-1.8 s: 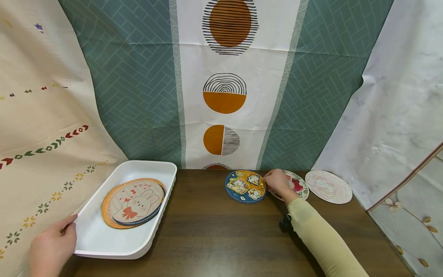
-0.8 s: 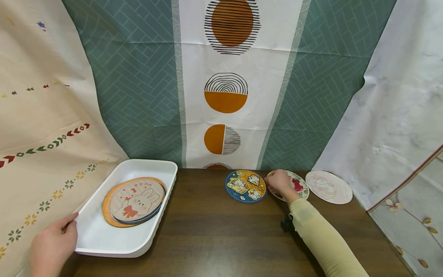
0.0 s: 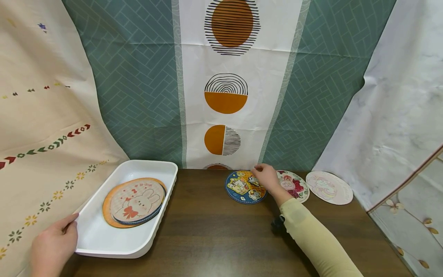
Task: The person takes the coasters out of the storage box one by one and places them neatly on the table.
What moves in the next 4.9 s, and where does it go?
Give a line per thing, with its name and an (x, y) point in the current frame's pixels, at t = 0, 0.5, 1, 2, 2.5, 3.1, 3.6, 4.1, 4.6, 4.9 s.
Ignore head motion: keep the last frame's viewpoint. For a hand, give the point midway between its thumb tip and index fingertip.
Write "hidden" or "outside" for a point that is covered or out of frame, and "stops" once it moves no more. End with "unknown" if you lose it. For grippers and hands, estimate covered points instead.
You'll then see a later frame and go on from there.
right hand: (252, 169) (232, 168) (211, 171) (178, 181) (164, 185) (154, 188) (149, 190) (147, 190) (145, 195) (145, 200)

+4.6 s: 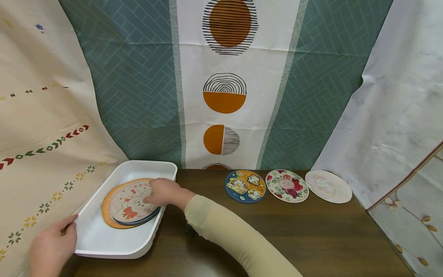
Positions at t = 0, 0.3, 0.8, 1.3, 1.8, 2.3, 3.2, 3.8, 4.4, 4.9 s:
right hand: (144, 196) (145, 201) (144, 203) (145, 206) (144, 206) (144, 205) (145, 195) (141, 190) (140, 196) (138, 188)

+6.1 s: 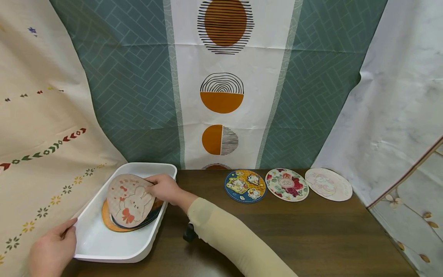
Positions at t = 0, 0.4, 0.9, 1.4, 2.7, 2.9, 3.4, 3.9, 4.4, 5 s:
beige round coaster with rabbit drawing: (131, 201) (132, 200) (138, 199) (149, 196) (178, 193) (184, 192) (201, 192) (216, 190) (236, 190) (265, 193)
right hand: (141, 186) (143, 187) (151, 186) (162, 185) (192, 185) (198, 185) (214, 185) (229, 185) (249, 186) (279, 190)

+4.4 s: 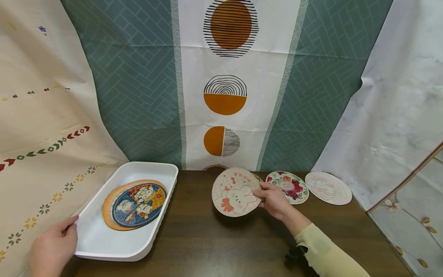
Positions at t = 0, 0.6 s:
beige round coaster with rabbit drawing: (237, 192) (265, 194)
right hand: (249, 187) (279, 192)

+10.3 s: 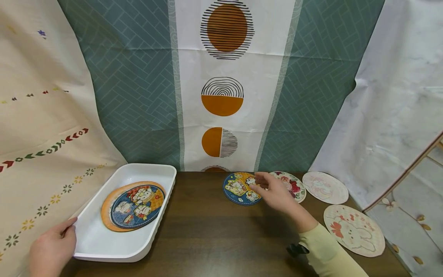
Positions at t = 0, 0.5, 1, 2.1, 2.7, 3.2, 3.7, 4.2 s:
right hand: (251, 181) (234, 181) (217, 182) (183, 187) (167, 185) (158, 182) (149, 189) (144, 193)

